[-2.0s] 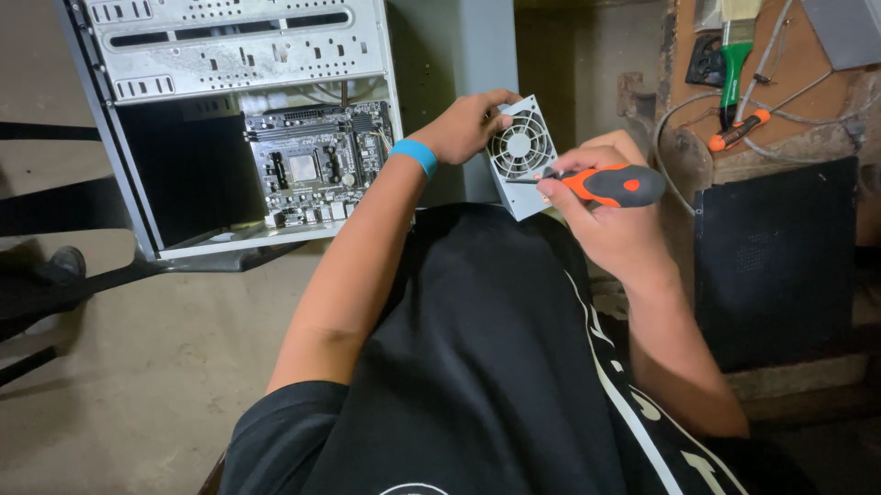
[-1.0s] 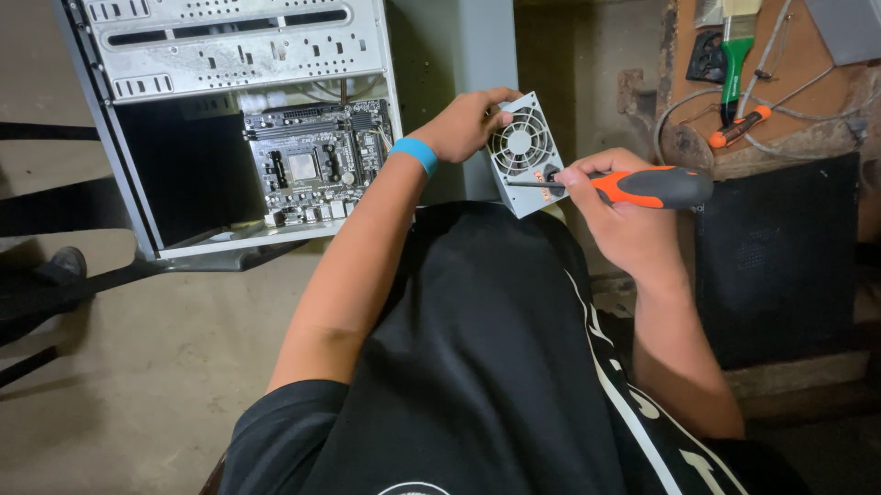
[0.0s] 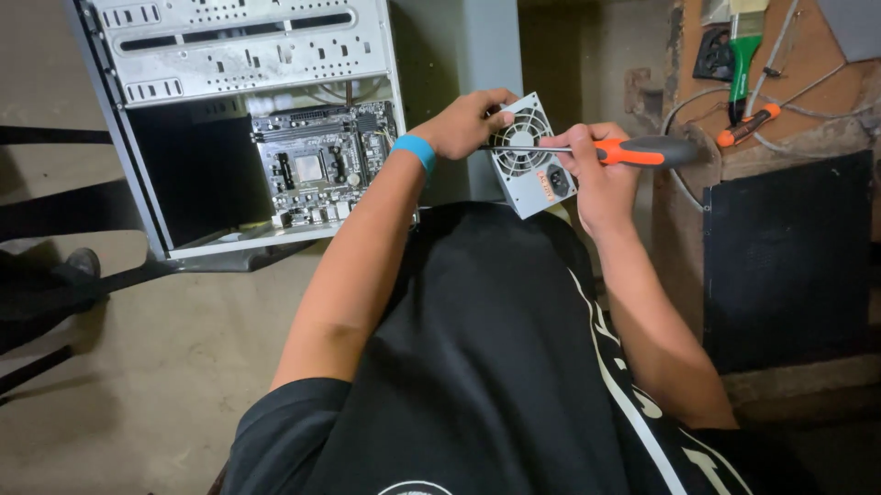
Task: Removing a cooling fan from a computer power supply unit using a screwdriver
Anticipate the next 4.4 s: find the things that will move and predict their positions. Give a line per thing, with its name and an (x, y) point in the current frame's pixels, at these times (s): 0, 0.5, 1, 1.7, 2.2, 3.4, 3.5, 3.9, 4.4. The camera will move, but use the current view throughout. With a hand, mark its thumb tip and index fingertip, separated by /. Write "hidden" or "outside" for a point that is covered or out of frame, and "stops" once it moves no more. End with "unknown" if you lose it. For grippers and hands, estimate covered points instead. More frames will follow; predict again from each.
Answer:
large orange and grey screwdriver: (608, 151) (610, 150) (611, 158) (641, 158) (646, 161) (585, 139) (568, 137) (536, 130) (520, 128)
right hand: (577, 127)/(574, 139) (581, 131)/(579, 140) (581, 133)/(574, 145) (625, 133)/(616, 145) (631, 136)/(624, 147) (543, 134)/(561, 127) (524, 135)/(543, 132) (506, 133)/(516, 119) (483, 132)/(525, 92)

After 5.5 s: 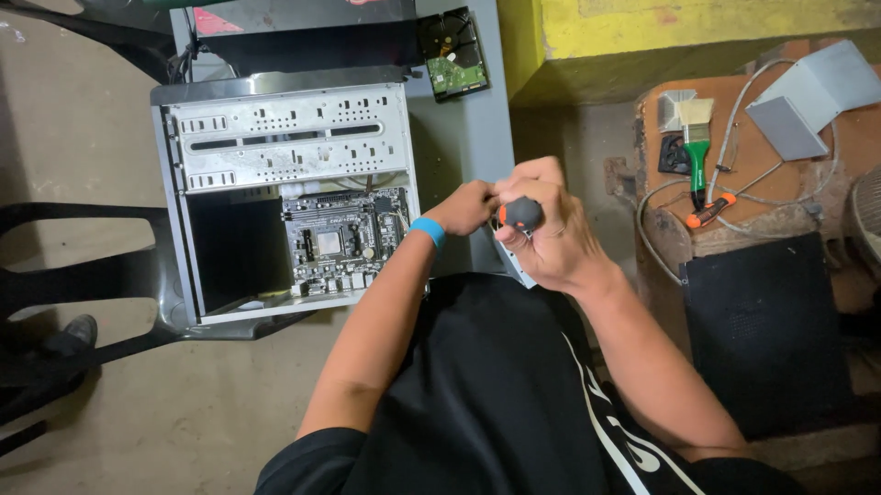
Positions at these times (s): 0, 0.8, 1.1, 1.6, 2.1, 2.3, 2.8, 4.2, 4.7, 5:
large orange and grey screwdriver: (513, 213) (518, 202) (512, 207) (519, 201) (527, 193) (526, 198) (532, 190) (549, 180) (550, 185) (556, 182)
grey metal power supply unit: (518, 250) (525, 241) stops
left hand: (501, 199)/(503, 212) (502, 197)/(509, 203) (507, 201)/(512, 210) (500, 199)/(508, 207) (501, 196)/(512, 199) (504, 197)/(514, 199) (509, 199)/(519, 200) (505, 200)/(508, 197) (502, 205)/(496, 198) (500, 204)/(499, 198)
right hand: (500, 232)/(507, 190) (511, 209)/(516, 185) (495, 222)/(496, 195) (522, 211)/(522, 169) (542, 199)/(521, 174) (525, 208)/(530, 178) (547, 196)/(548, 160) (551, 189)/(572, 131) (540, 196)/(583, 137) (559, 193)/(606, 129)

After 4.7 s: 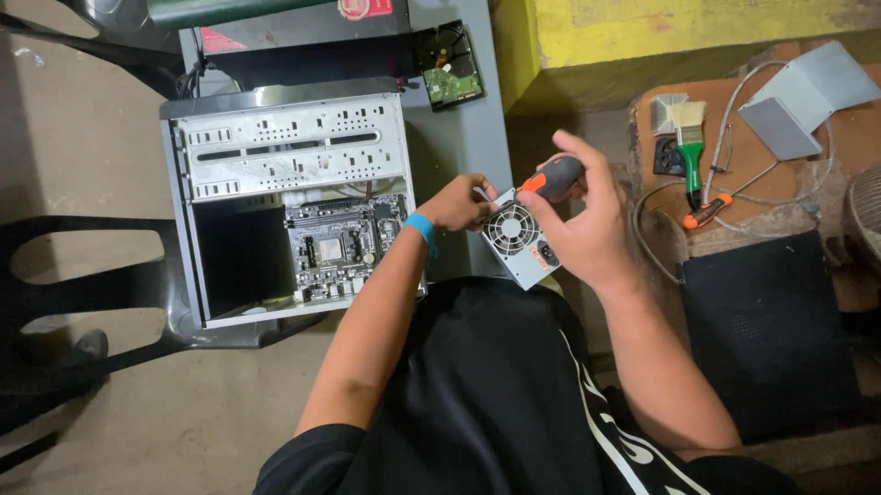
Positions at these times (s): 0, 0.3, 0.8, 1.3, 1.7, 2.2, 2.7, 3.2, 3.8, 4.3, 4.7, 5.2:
large orange and grey screwdriver: (537, 183) (543, 180) (555, 184) (599, 212) (539, 203) (530, 200) (536, 198) (534, 198) (543, 199) (548, 203) (558, 228) (556, 228)
left hand: (497, 208)/(493, 201) (496, 207)/(495, 201) (495, 207)/(500, 202) (496, 206)/(502, 204) (493, 210)/(488, 198) (484, 210)/(483, 203) (470, 224)/(469, 220) (476, 215)/(467, 218) (465, 237)/(462, 243) (461, 239)/(459, 237) (455, 242)/(443, 238) (444, 234)/(434, 228)
right hand: (527, 194)/(567, 136) (546, 191)/(588, 128) (561, 191)/(605, 133) (570, 214)/(572, 202) (513, 217)/(521, 192) (506, 223)/(512, 210) (514, 213)/(523, 204) (513, 215)/(522, 205) (517, 211)/(525, 207) stops

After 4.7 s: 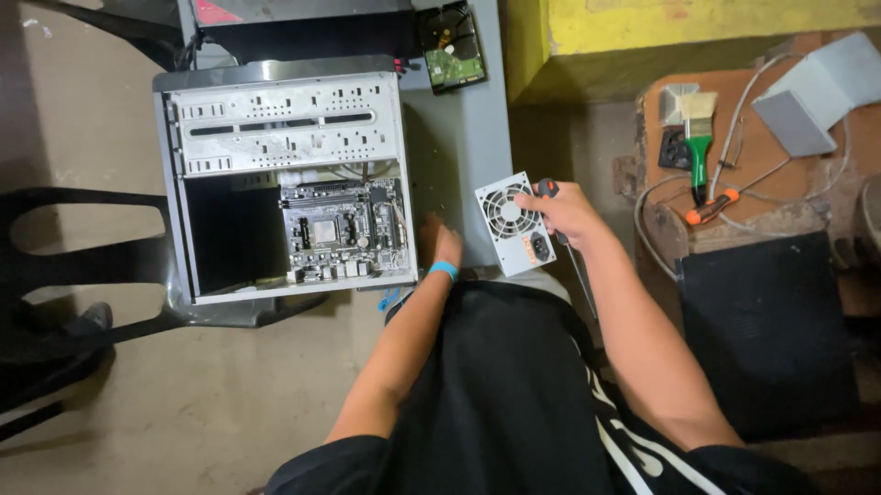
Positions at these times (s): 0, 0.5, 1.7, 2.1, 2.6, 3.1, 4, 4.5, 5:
large orange and grey screwdriver: (555, 220) (553, 219) (539, 206) (516, 211) (516, 233) (518, 236) (521, 241) (528, 240) (521, 207)
grey metal power supply unit: (515, 224) (514, 226) (501, 230) (494, 230) (486, 228) stops
black cooling fan: (511, 212) (510, 212) (500, 216) (480, 218) (466, 218) (467, 220) (473, 216) (480, 215) (482, 214)
left hand: (453, 230)/(440, 225) (442, 221)/(432, 215) (487, 268)/(482, 257) (520, 276)/(456, 218) (497, 270)/(443, 217) (496, 269)/(442, 217) (493, 272)/(451, 226) stops
right hand: (518, 200)/(526, 198) (517, 199)/(525, 198) (507, 201)/(520, 213) (484, 209)/(509, 216) (482, 215)/(492, 214) (485, 217)/(490, 219) (487, 212)/(492, 212) (496, 212)/(500, 208) (493, 211)/(502, 208)

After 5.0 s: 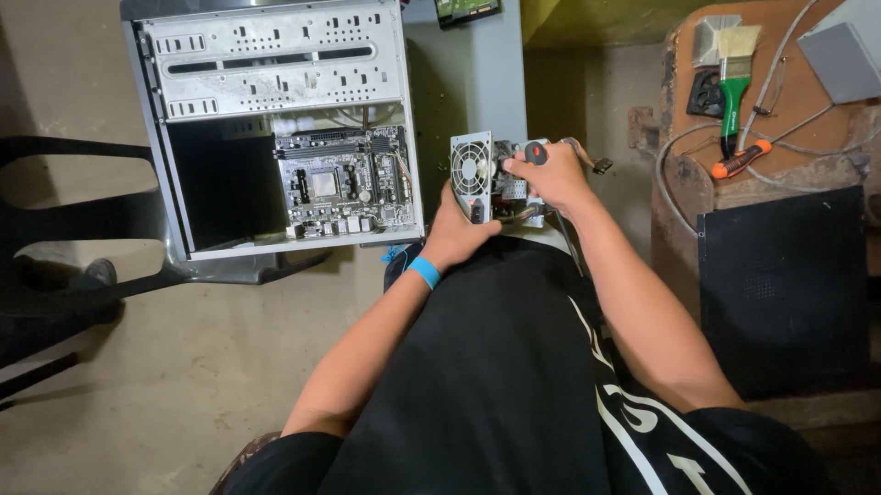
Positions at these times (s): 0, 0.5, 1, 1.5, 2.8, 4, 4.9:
grey metal power supply unit: (498, 179) (495, 178) (497, 173) (491, 173) (506, 170) (507, 164) (511, 160)
left hand: (504, 227)/(458, 178) (493, 220)/(458, 182) (481, 220)/(456, 184) (464, 218)/(453, 196) (486, 229)/(457, 174) (486, 213)/(470, 184) (479, 195)/(462, 173)
right hand: (508, 162)/(517, 159) (513, 171)/(519, 167) (526, 174)/(534, 170) (522, 176)/(532, 179) (520, 165)/(526, 156) (517, 176)/(528, 175) (516, 173)/(526, 174)

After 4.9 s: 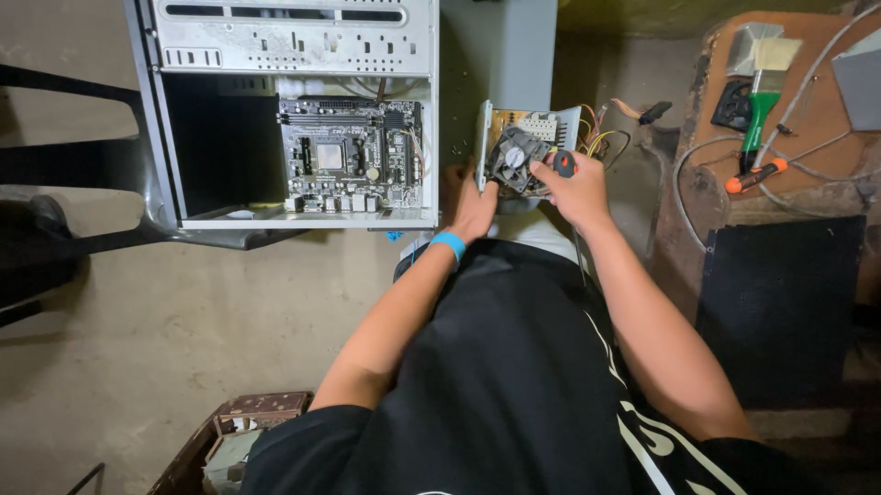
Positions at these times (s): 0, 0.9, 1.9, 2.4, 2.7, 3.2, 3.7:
large orange and grey screwdriver: (563, 166) (537, 167) (539, 164) (543, 158) (673, 97) (540, 37) (495, 36)
grey metal power supply unit: (529, 153) (511, 160) stops
black cooling fan: (516, 158) (497, 163) (502, 160) (500, 163) (504, 167) hidden hidden
left hand: (492, 186)/(475, 160) (484, 204)/(462, 168) (497, 152)/(506, 137) (491, 159)/(499, 132) (488, 157)/(510, 125) (520, 168)/(516, 126) (515, 196)/(502, 134)
right hand: (536, 170)/(545, 170) (518, 173)/(529, 176) (514, 171)/(526, 156) (520, 162)/(526, 150) (659, 39)/(650, 60) (557, 45)/(555, 29) (515, 62)/(514, 39)

